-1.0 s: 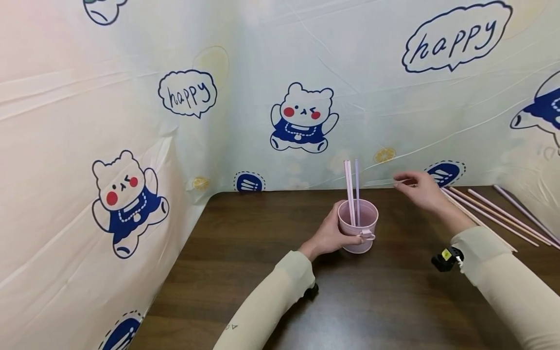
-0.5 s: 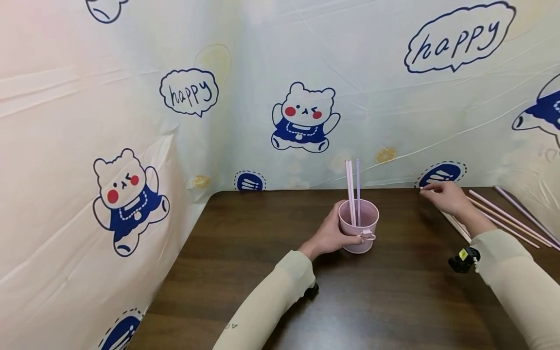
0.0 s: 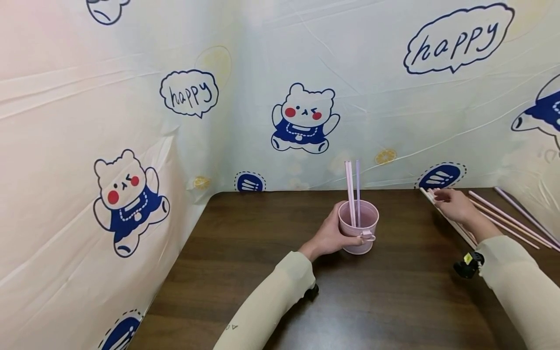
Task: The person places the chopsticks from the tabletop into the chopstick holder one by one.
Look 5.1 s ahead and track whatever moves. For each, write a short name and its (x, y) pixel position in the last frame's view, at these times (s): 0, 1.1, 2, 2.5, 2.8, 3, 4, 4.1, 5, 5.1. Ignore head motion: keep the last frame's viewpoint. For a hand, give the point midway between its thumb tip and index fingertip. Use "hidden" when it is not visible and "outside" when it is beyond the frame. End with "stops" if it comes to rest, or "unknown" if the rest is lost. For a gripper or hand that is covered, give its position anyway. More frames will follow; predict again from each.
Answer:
white chopstick: (447, 218) (443, 216) (421, 222) (414, 226) (414, 230) (414, 233) (413, 225) (413, 223) (405, 178) (403, 174)
right hand: (428, 198) (430, 206) (412, 208) (407, 211) unknown

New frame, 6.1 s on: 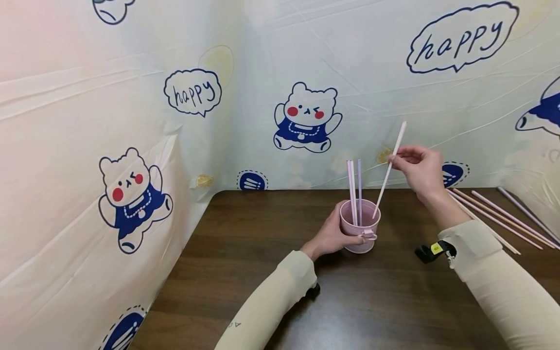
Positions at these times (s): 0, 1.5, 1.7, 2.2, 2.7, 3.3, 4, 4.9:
white chopstick: (388, 171) (364, 198) (363, 198) stops
pale pink chopstick: hidden (461, 225) (461, 225) (461, 225) (461, 225) (461, 225) (461, 225) (450, 223)
right hand: (384, 155) (355, 188) (354, 189) (356, 187) (375, 182) (410, 183) (441, 204) (434, 211)

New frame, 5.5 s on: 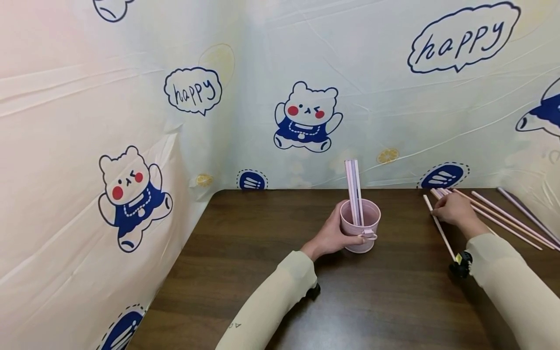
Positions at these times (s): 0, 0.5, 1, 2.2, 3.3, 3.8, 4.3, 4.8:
pale pink chopstick: (440, 229) (435, 239) (430, 238) (410, 218) (399, 169) (386, 178) (378, 184) (371, 192)
right hand: (428, 213) (424, 220) (421, 220) (404, 196) (400, 148) (387, 158) (378, 167) (368, 175)

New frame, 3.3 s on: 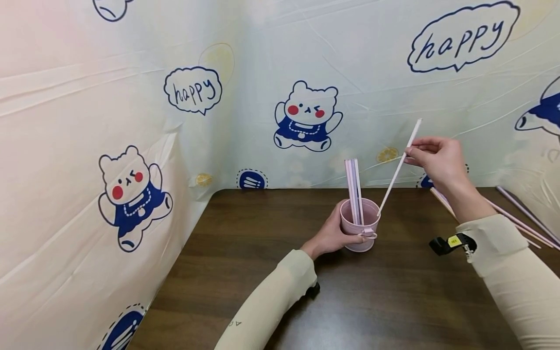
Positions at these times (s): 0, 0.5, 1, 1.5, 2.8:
pale pink chopstick: (399, 168) (386, 177) (378, 183) (371, 191) (362, 198)
right hand: (400, 147) (387, 158) (378, 166) (368, 174) (355, 185)

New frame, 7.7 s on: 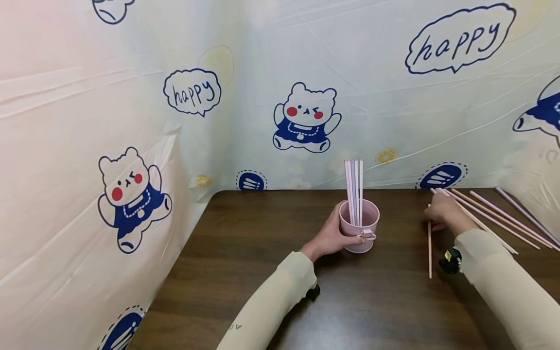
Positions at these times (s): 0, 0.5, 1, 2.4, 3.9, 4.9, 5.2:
peach chopstick: (430, 241) hidden hidden (404, 169) (373, 191) (361, 198) (361, 198)

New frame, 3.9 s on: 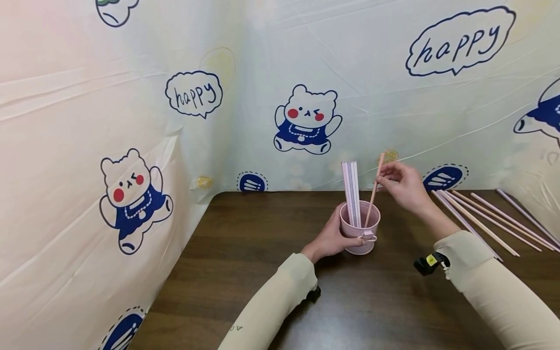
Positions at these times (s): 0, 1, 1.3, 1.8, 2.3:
peach chopstick: (374, 193) (362, 200) stops
right hand: (370, 175) (361, 181) (374, 178) (402, 185) (427, 195)

